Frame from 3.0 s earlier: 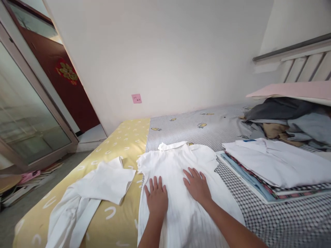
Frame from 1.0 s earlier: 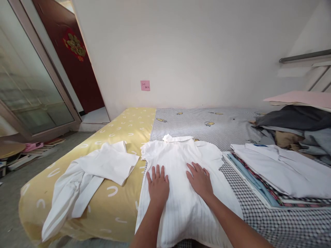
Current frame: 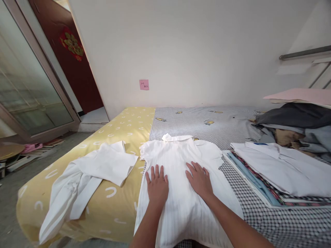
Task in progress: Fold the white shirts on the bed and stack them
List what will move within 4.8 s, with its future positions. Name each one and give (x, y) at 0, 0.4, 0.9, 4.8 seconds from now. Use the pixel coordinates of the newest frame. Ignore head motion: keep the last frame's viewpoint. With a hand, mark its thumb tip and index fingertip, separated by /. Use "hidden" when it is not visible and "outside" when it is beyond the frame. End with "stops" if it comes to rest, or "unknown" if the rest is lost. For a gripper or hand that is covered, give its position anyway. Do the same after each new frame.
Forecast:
white short-sleeved blouse with ties: (179, 183) (179, 183) (179, 183) (195, 185)
left hand: (165, 175)/(162, 166) (164, 176)/(162, 166) (164, 177)/(161, 168) outside

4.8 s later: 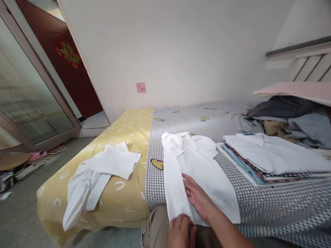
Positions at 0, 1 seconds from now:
left hand: (192, 227)/(195, 229) (178, 212)/(181, 206)
right hand: (183, 180)/(181, 175) (185, 215)/(178, 213)

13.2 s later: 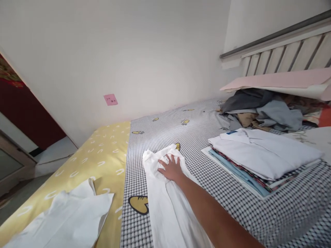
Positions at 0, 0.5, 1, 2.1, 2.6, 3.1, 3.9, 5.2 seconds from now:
white short-sleeved blouse with ties: (173, 203) (174, 205) (181, 214) (184, 216) (184, 216) (183, 214) (182, 214) hidden
right hand: (158, 168)/(160, 160) (169, 189)/(168, 177) outside/(191, 233) outside outside/(230, 245) outside/(231, 232) outside/(221, 245) unknown

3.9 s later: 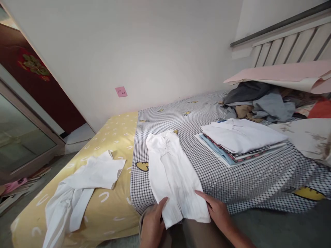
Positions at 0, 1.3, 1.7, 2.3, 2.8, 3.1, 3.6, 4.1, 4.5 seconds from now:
white short-sleeved blouse with ties: (172, 176) hidden (170, 170) stops

